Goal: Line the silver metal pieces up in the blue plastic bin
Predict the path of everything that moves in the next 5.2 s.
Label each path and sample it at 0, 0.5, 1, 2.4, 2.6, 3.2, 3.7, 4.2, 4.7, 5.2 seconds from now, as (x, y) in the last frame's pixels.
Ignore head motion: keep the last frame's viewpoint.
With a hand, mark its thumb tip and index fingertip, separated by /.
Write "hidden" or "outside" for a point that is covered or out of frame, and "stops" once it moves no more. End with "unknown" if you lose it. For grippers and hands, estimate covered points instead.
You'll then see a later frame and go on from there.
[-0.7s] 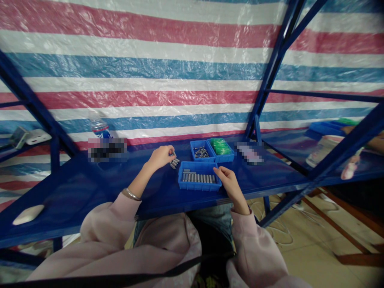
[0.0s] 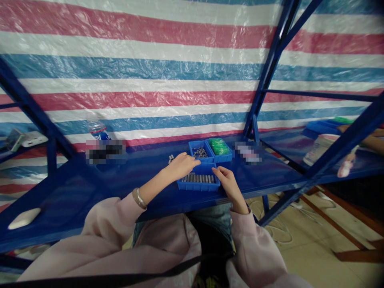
silver metal cylinder: hidden hidden hidden hidden hidden hidden (167, 157) (181, 150) hidden hidden
left hand: (193, 166)/(198, 166) (192, 169)/(197, 173) (190, 172)/(197, 173) (170, 161)/(176, 160) (170, 160)/(172, 158) (165, 163)/(165, 164) (165, 161)/(168, 159) (185, 152)/(187, 149) (201, 171)/(204, 171) (198, 173)/(201, 174)

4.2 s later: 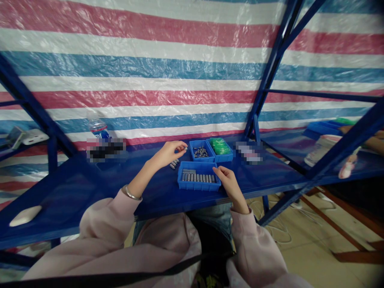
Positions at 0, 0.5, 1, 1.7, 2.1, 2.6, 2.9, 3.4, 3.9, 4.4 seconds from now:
silver metal cylinder: hidden hidden hidden hidden hidden hidden hidden (169, 164) (176, 160) (198, 168)
left hand: (185, 151)/(188, 149) (201, 171)/(205, 170) (198, 173)/(201, 174) (188, 161)/(193, 162) (169, 171)/(172, 166) (173, 169)/(177, 166) (175, 170)/(175, 166) (169, 171)/(170, 167) (176, 162)/(177, 161) (200, 169)/(201, 169)

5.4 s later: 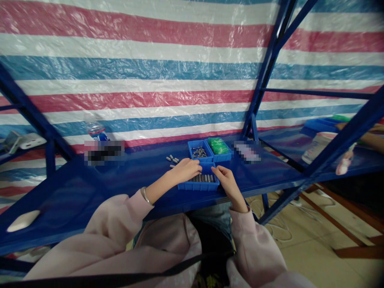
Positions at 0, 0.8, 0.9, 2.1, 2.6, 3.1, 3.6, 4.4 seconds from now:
silver metal cylinder: (172, 157) (172, 157) (172, 157) hidden (169, 157) (170, 149) (202, 163) hidden
left hand: (199, 172)/(199, 173) (196, 171)/(203, 169) (194, 167)/(200, 164) (167, 160)/(172, 161) (166, 160)/(169, 158) (170, 150)/(174, 146) (201, 166)/(207, 162) (207, 173)/(208, 174)

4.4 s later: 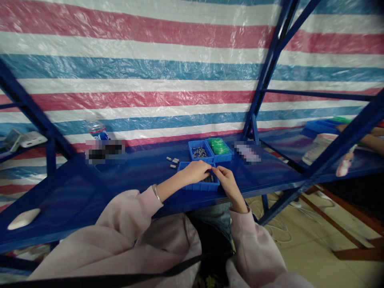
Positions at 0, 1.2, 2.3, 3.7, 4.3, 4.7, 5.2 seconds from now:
silver metal cylinder: (169, 158) (169, 158) (169, 158) (199, 169) hidden hidden hidden
left hand: (209, 173)/(210, 174) (204, 173)/(207, 176) (165, 160)/(170, 159) (197, 170)/(196, 170) (208, 171)/(208, 170) (206, 172)/(210, 175) (205, 173)/(209, 173)

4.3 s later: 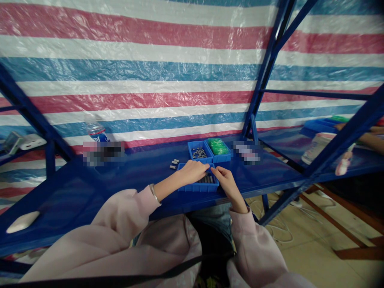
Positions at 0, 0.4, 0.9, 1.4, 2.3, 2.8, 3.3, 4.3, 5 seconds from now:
silver metal cylinder: (173, 167) (173, 167) (173, 167) hidden hidden (171, 160) (199, 163) hidden hidden
left hand: (206, 172)/(206, 170) (204, 173)/(208, 176) (203, 173)/(207, 174) (176, 159)/(181, 154) (170, 167)/(170, 166) (173, 161)/(173, 159) (200, 166)/(203, 160) (210, 170)/(215, 167) (210, 172)/(215, 167)

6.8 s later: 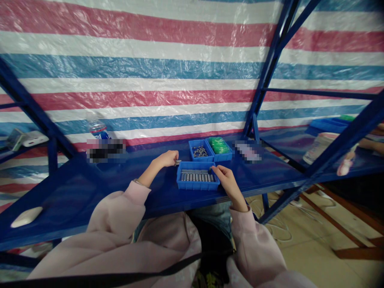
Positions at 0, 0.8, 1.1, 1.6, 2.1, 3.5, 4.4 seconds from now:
silver metal cylinder: (178, 162) (197, 155) (212, 166) hidden hidden hidden hidden
silver metal cylinder: (179, 161) (179, 161) (179, 161) (179, 161) hidden (212, 166) hidden
left hand: (174, 165)/(177, 161) (200, 161)/(200, 158) (208, 168)/(212, 167) (212, 170)/(219, 167) (191, 154)/(198, 149) (209, 170)/(213, 166) (214, 174)/(210, 173)

